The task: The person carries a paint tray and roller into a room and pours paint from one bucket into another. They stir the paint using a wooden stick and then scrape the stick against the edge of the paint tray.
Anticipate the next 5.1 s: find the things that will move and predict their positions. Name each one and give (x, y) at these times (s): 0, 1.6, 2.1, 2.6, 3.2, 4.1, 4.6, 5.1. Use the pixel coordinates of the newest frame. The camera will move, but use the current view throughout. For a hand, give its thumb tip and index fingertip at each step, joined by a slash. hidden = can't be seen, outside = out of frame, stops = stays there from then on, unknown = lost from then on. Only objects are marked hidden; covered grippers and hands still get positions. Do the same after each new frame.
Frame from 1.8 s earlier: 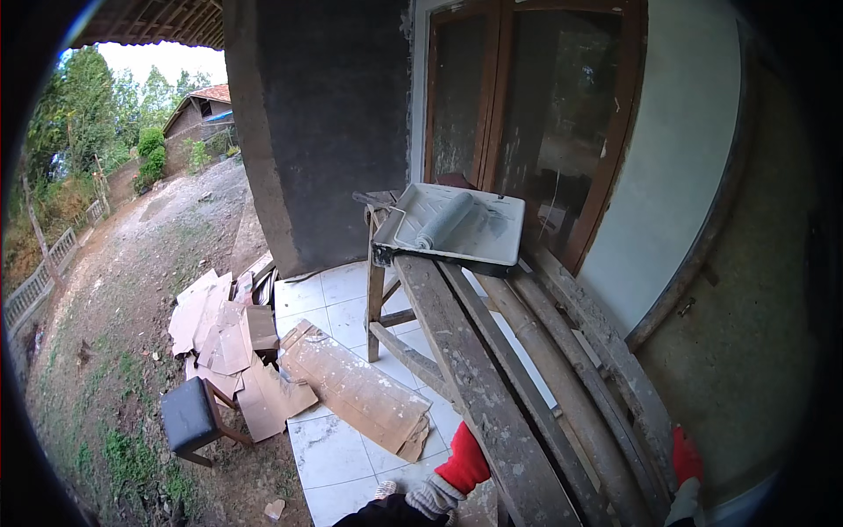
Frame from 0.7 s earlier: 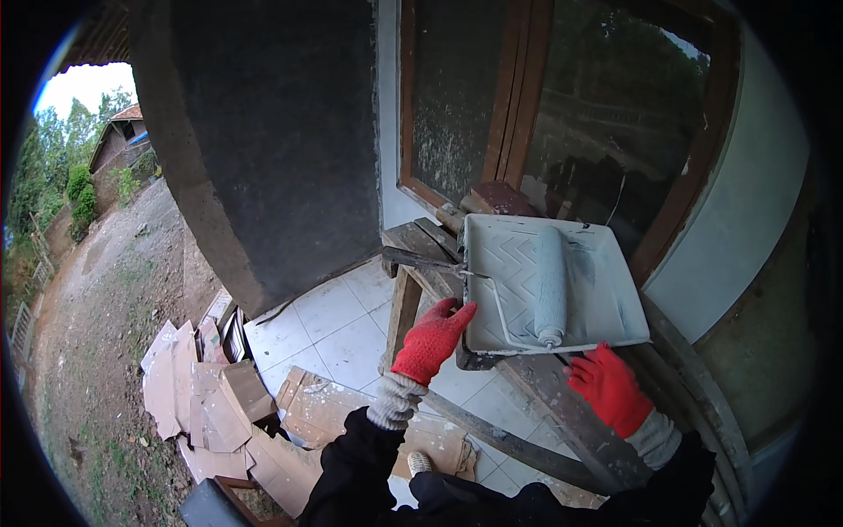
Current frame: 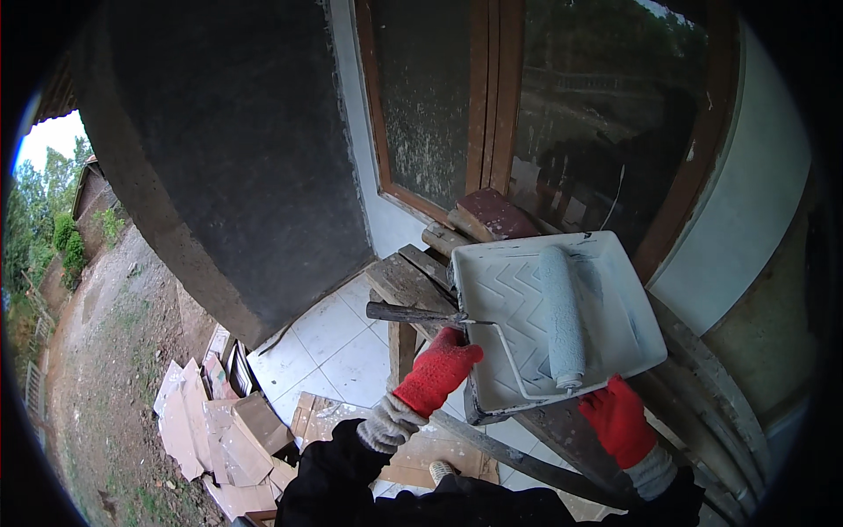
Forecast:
white paint tray: (553, 320) (168, 423) (114, 424) (98, 413) (81, 376) (126, 262) (153, 220) (156, 229)
paint roller: (561, 319) (162, 423) (111, 427) (96, 418) (79, 379) hidden hidden (152, 227)
wooden sanding block with red sandpaper: (494, 217) hidden (210, 293) (168, 311) (173, 288) hidden hidden hidden
left hand: (480, 348)/(471, 341) (174, 482)/(186, 480) (128, 474)/(138, 471) (107, 451)/(118, 455) (80, 405)/(89, 408) unknown

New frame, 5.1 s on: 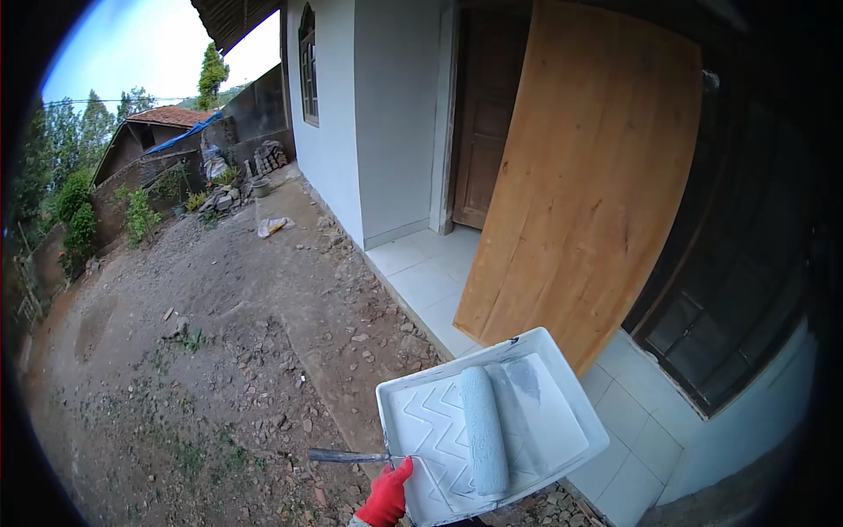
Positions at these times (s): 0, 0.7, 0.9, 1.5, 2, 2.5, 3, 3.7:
white paint tray: (485, 428) (355, 239) (368, 227) (430, 200) (489, 186) (507, 194) (513, 197) (533, 212)
paint roller: (483, 432) (372, 254) (357, 229) (423, 200) (485, 185) (505, 195) (517, 204) (492, 177)
wooden sanding block with red sandpaper: hidden (433, 330) (428, 319) (477, 214) (497, 226) (530, 206) (549, 138) (545, 131)
brown panelled wooden door: (485, 125) (485, 125) (485, 125) (485, 125) (485, 125) (485, 125) (535, 109) (546, 118)
left hand: (405, 457)/(409, 457) (304, 262)/(314, 271) (324, 237)/(333, 244) (392, 186)/(393, 199) (458, 169)/(458, 179) (485, 177)/(484, 185) (500, 182)/(499, 191) (505, 191)/(503, 195)
right hand: (563, 503)/(543, 498) (444, 332)/(436, 342) (438, 320)/(433, 330) (476, 221)/(472, 226) (500, 223)/(497, 231) (522, 203)/(531, 212) (559, 149)/(551, 145) (556, 145)/(551, 141)

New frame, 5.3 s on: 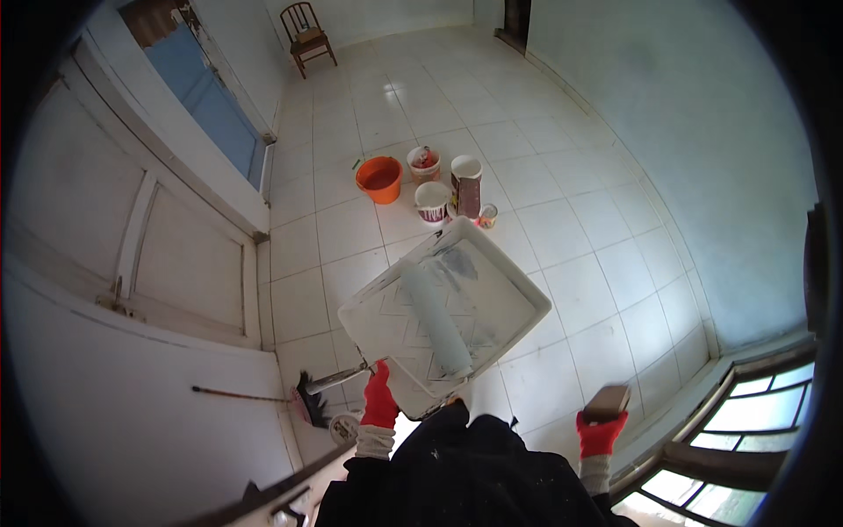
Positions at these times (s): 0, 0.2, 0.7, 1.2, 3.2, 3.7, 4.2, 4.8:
white paint tray: (441, 316) (423, 278) (377, 230) (384, 192) (387, 247) (362, 306) (389, 334) (400, 341)
paint roller: (435, 318) (417, 283) (367, 229) (371, 185) (379, 249) (362, 310) (390, 336) (404, 348)
wooden sanding block with red sandpaper: (606, 404) (579, 402) (515, 296) (449, 498) (559, 414) (470, 224) (422, 272) (425, 290)
left hand: (381, 364)/(392, 361) (364, 320)/(378, 320) (318, 245)/(334, 253) (329, 169)/(338, 186) (340, 283)/(357, 288) (368, 363)/(378, 363) (416, 365)/(415, 370) (424, 373)/(425, 377)
right hand: (627, 409)/(614, 400) (601, 404)/(587, 396) (534, 323)/(522, 320) (439, 504)/(427, 515) (559, 409)/(552, 419) (492, 225)/(501, 234) (438, 268)/(442, 260) (448, 303)/(435, 284)

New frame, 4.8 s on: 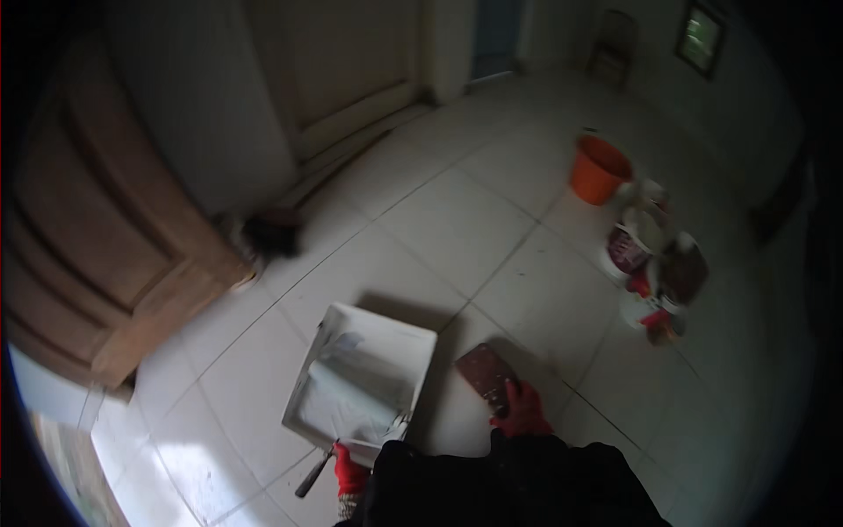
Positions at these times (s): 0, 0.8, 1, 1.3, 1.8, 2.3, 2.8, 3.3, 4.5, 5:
white paint tray: (362, 382) (372, 378) (372, 378) (372, 378) (372, 378) (370, 377) (395, 387) (403, 397) (410, 384) (409, 376)
paint roller: (356, 399) (369, 386) (369, 386) (369, 386) (369, 386) (369, 386) (399, 392) (399, 393) (420, 382) (417, 383)
white and maroon paint bucket: (635, 241) (634, 236) (632, 235) (624, 240) (602, 236) (457, 228) (298, 274) (268, 348) stops
wooden stirring stick: hidden hidden hidden hidden hidden (472, 231) (297, 293) (278, 389) stops
left hand: (341, 449)/(338, 447) (326, 423)/(332, 427) (302, 441)/(313, 445) (287, 482)/(294, 478) (308, 483)/(305, 480) (312, 434)/(296, 425) (371, 465)/(365, 464) (376, 461)/(373, 467) (397, 444)/(395, 455) (404, 441)/(401, 449)
right hand: (483, 417)/(499, 375) (640, 245)/(627, 243) (624, 242)/(636, 239) (626, 240)/(637, 240) (605, 245)/(613, 234) (475, 246)/(470, 235) (318, 261)/(316, 267) (288, 342)/(295, 353) (472, 474)/(473, 471) (494, 456)/(498, 452)

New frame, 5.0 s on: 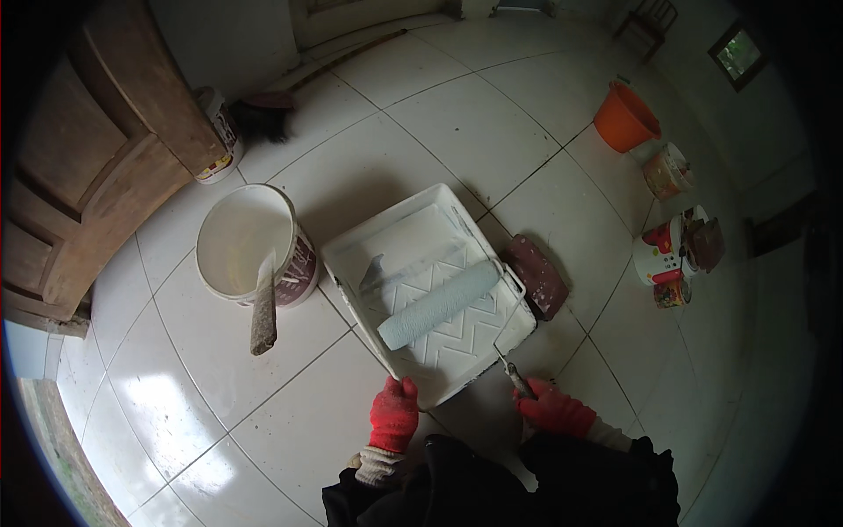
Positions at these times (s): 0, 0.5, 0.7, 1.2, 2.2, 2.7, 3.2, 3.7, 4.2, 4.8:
paint roller: (440, 304) (457, 213) (438, 197) (415, 210) (437, 301) (430, 305) stops
orange plastic bucket: (626, 119) (626, 119) (626, 119) (626, 119) (626, 119) (626, 119) (626, 119) (629, 116) (627, 128) (606, 182)
left hand: (411, 376)/(405, 386) (413, 379)/(404, 389) (415, 377)/(405, 388) (414, 377)/(404, 388) (420, 381)/(405, 388) (372, 396)/(362, 395) (329, 369)/(336, 374) (338, 460)/(331, 461) (380, 407)/(389, 410) (436, 327)/(440, 331)
right hand: (518, 402)/(520, 397) (523, 332)/(533, 307) (499, 317)/(509, 288) (481, 327)/(484, 305) (526, 379)/(514, 384) (588, 263)/(580, 271) (633, 138)/(626, 142) (636, 125)/(630, 125) (621, 144)/(626, 140) (601, 219)/(609, 207)

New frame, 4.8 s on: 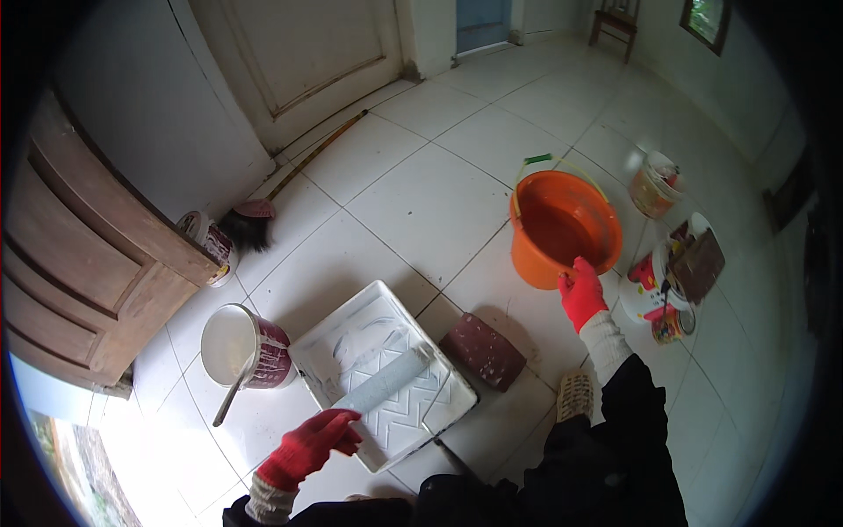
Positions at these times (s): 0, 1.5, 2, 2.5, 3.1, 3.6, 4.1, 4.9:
orange plastic bucket: (564, 229) (542, 277) (537, 279) (550, 289) (546, 301) (501, 311) (462, 320) (450, 323)
left hand: (343, 414)/(358, 415) (527, 345)/(544, 321) (494, 248)/(480, 253) (508, 304)/(498, 301) (505, 339)/(505, 318) (453, 367)/(453, 342) (416, 377)/(423, 358) (409, 380)/(417, 363)
right hand: (563, 272)/(573, 256) (617, 324)/(617, 316) (600, 317)/(599, 321) (633, 311)/(624, 303) (649, 311)/(639, 298) (640, 304)/(635, 287) (613, 292)/(610, 266) (605, 288)/(595, 267)

